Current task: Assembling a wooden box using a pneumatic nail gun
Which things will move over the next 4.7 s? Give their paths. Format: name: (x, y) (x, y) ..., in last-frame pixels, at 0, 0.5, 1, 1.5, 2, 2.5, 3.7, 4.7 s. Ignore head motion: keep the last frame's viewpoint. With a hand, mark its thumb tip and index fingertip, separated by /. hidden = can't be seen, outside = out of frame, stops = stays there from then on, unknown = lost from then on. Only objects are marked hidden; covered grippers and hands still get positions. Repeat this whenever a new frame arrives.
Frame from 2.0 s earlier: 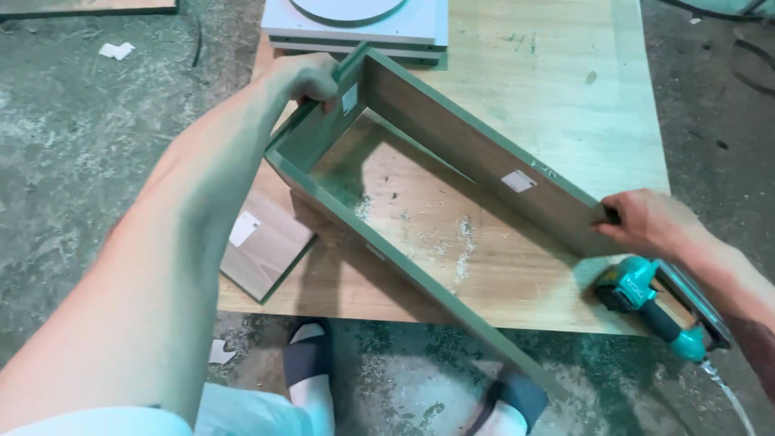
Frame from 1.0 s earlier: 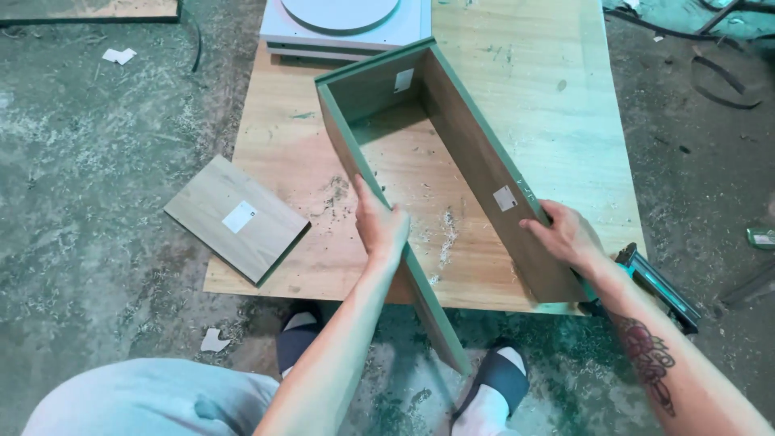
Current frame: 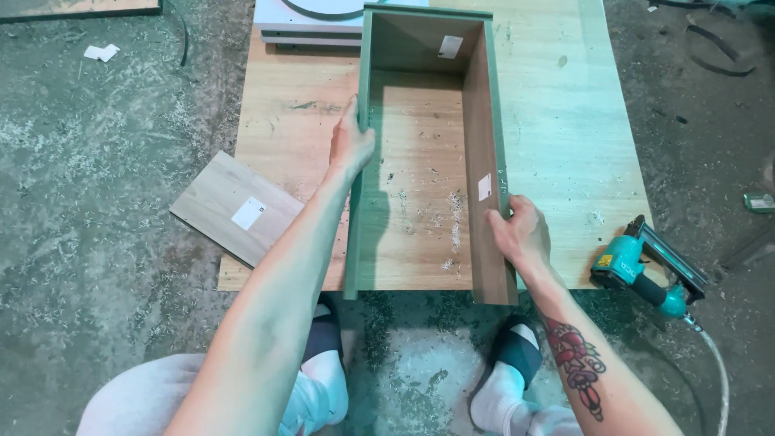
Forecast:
three-sided wooden box frame: (426, 145) (424, 148) (427, 157) (428, 164) (426, 175) stops
small wooden panel with white sticker: (237, 210) (237, 210) (237, 210) (237, 210) (223, 215) (245, 210) (435, 322) (424, 285)
left hand: (370, 134)/(355, 98) (362, 123)/(359, 86) (358, 121)/(354, 83) (335, 119)/(311, 99) (209, 217)/(171, 234) (178, 179)/(174, 189) (373, 308)/(361, 305) (350, 306)/(340, 281)
right hand: (487, 213)/(497, 212) (486, 200)/(498, 194) (490, 191)/(496, 185) (491, 184)/(501, 175) (536, 252)/(539, 246) (380, 394)/(378, 374) (467, 309)/(489, 297) (435, 290)/(481, 274)

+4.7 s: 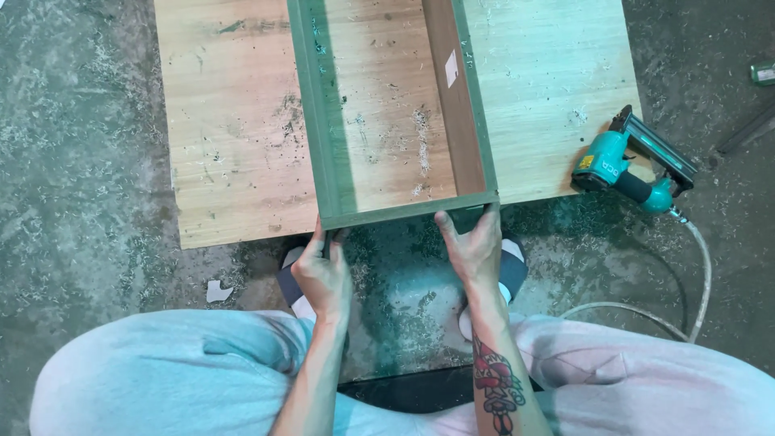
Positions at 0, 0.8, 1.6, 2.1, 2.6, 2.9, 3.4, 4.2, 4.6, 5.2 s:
small wooden panel with white sticker: (411, 212) (407, 209) (413, 210) (416, 210) (411, 210) (412, 208) (388, 222) (385, 219) (392, 217) (384, 225)
left hand: (340, 237)/(325, 213) (333, 241)/(332, 214) (334, 239)/(334, 224) (339, 240)/(337, 224) (339, 242)/(340, 224) (368, 234)/(338, 201) (479, 220)/(494, 181) (465, 213)/(479, 168) (471, 188)/(487, 179) (487, 191)/(481, 189)
right hand: (429, 213)/(481, 190) (431, 214)/(465, 196) (448, 215)/(466, 204) (436, 222)/(474, 201) (436, 220)/(478, 198) (436, 219)/(475, 200) (438, 222)/(463, 202) (418, 224)/(456, 199) (416, 220)/(453, 201) (419, 226)/(444, 211)

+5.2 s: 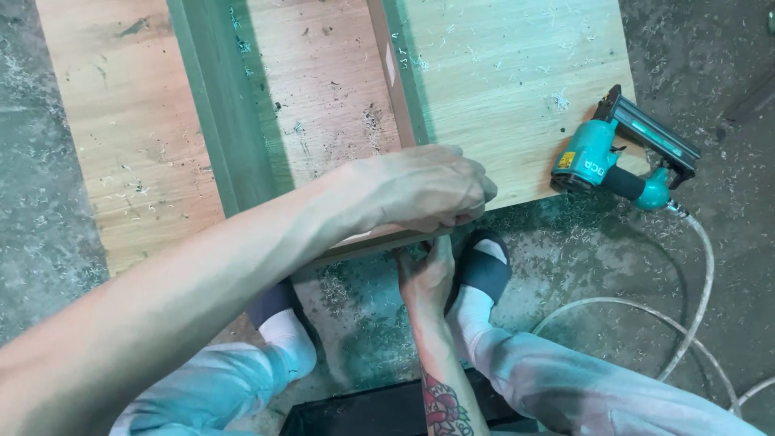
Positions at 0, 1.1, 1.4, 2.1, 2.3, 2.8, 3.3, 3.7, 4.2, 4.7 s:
three-sided wooden box frame: (309, 97) (308, 106) (308, 104) (310, 108) (304, 114) stops
small wooden panel with white sticker: (351, 248) (348, 247) (350, 246) (352, 249) (349, 254) (331, 258) (335, 258) (344, 262) (343, 268) (338, 269)
left hand: (458, 222)/(451, 220) (436, 217)/(450, 217) (438, 212)/(452, 220) (438, 221)/(450, 221) (440, 238)/(463, 211) (423, 244)/(437, 197) (413, 242)/(439, 209) (427, 257)/(444, 229) (427, 258)/(441, 231) (418, 264)/(439, 222)
right hand: (392, 246)/(419, 227) (391, 238)/(421, 217) (391, 239)/(422, 220) (394, 237)/(424, 221) (397, 239)/(427, 218) (413, 248)/(416, 228) (436, 255)/(448, 223) (448, 233)/(462, 225) (475, 233)/(465, 242) (461, 257)/(452, 233)

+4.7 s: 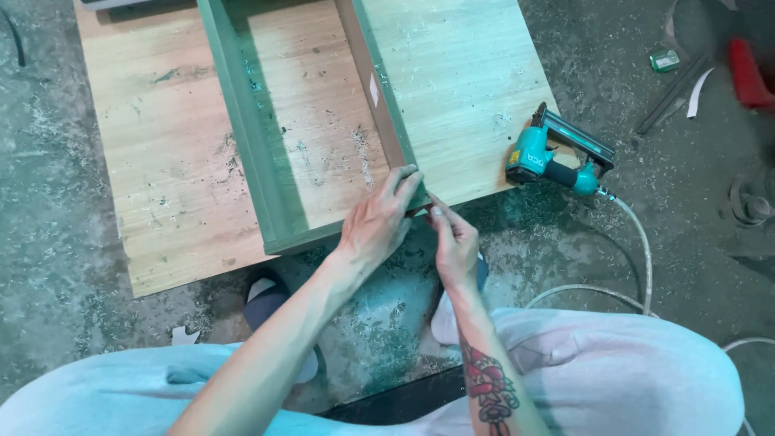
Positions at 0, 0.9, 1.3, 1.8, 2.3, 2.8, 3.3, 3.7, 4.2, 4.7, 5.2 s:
three-sided wooden box frame: (309, 109) (305, 100) (309, 100) (304, 103) (327, 107) stops
small wooden panel with white sticker: (343, 230) (330, 248) (334, 247) (332, 250) (343, 235) (349, 232) (356, 226) (360, 228) (362, 220) stops
teal pneumatic nail gun: (558, 151) (558, 151) (558, 151) (558, 151) (558, 151) (558, 151) (558, 151) (566, 156) (555, 228) (510, 243) (505, 239)
left hand: (406, 219)/(418, 181) (417, 203)/(406, 195) (409, 208)/(405, 198) (400, 190)/(417, 195) (409, 222)/(413, 174) (408, 219)/(417, 184) (414, 215)/(422, 186) (421, 213)/(430, 185) (424, 204)/(432, 180) stops
right hand: (438, 211)/(429, 197) (351, 236)/(399, 213) (357, 232)/(401, 212) (357, 234)/(403, 212) (381, 227)/(405, 205) (373, 232)/(407, 204) (514, 206)/(539, 167) (555, 189)/(566, 149) (553, 264)/(530, 217) (513, 256)/(486, 234) (506, 252)/(481, 230)

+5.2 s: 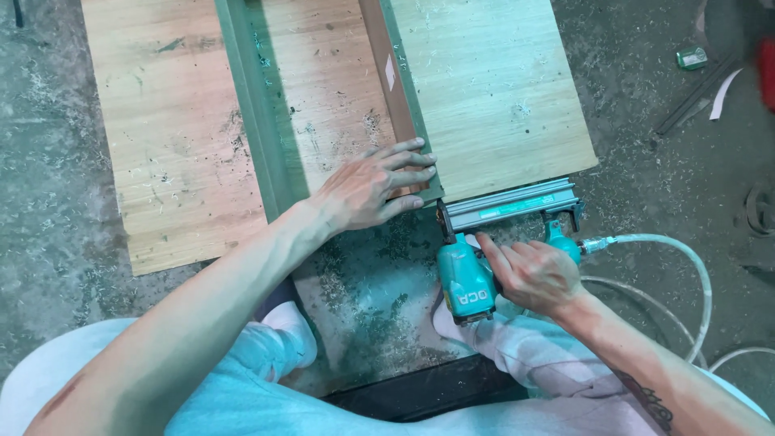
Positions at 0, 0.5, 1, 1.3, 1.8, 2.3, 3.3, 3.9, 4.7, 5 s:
small wooden panel with white sticker: (357, 216) (357, 214) (355, 214) (356, 214) (358, 215) (330, 222) (327, 212) (311, 227) (312, 229) (318, 227)
teal pneumatic nail gun: (505, 246) (505, 244) (502, 242) (502, 242) (547, 232) (564, 152) (550, 139) stops
left hand: (423, 202)/(430, 178) (421, 201)/(428, 178) (419, 201)/(427, 179) (420, 202)/(428, 180) (425, 209)/(430, 175) (436, 188)/(419, 178) (399, 208)/(414, 173) (372, 212)/(401, 152) (391, 211)/(405, 151) (405, 209)/(409, 146)
right hand: (506, 259)/(481, 234) (502, 257)/(479, 233) (492, 253)/(481, 238) (491, 254)/(481, 240) (546, 237)/(522, 214) (553, 160)/(545, 131) (454, 189)/(461, 168) (382, 214)/(390, 194) stops

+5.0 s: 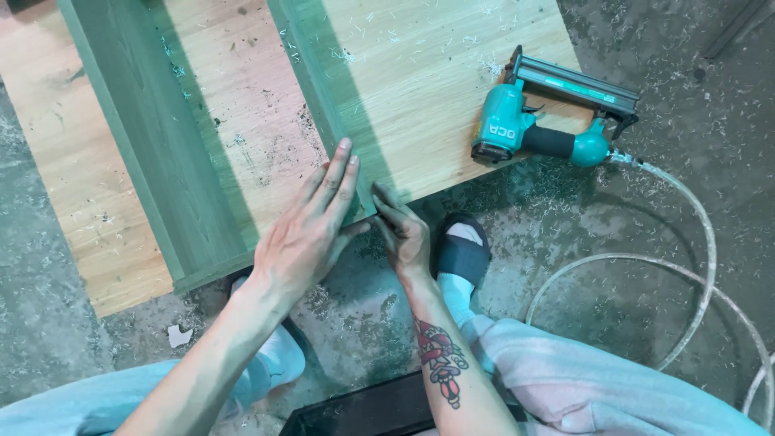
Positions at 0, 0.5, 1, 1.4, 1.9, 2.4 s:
left hand: (366, 228)/(355, 152) (325, 257)/(326, 220) (328, 242)/(327, 225) (327, 238)/(326, 222) (351, 226)/(354, 167) (363, 221)/(362, 176)

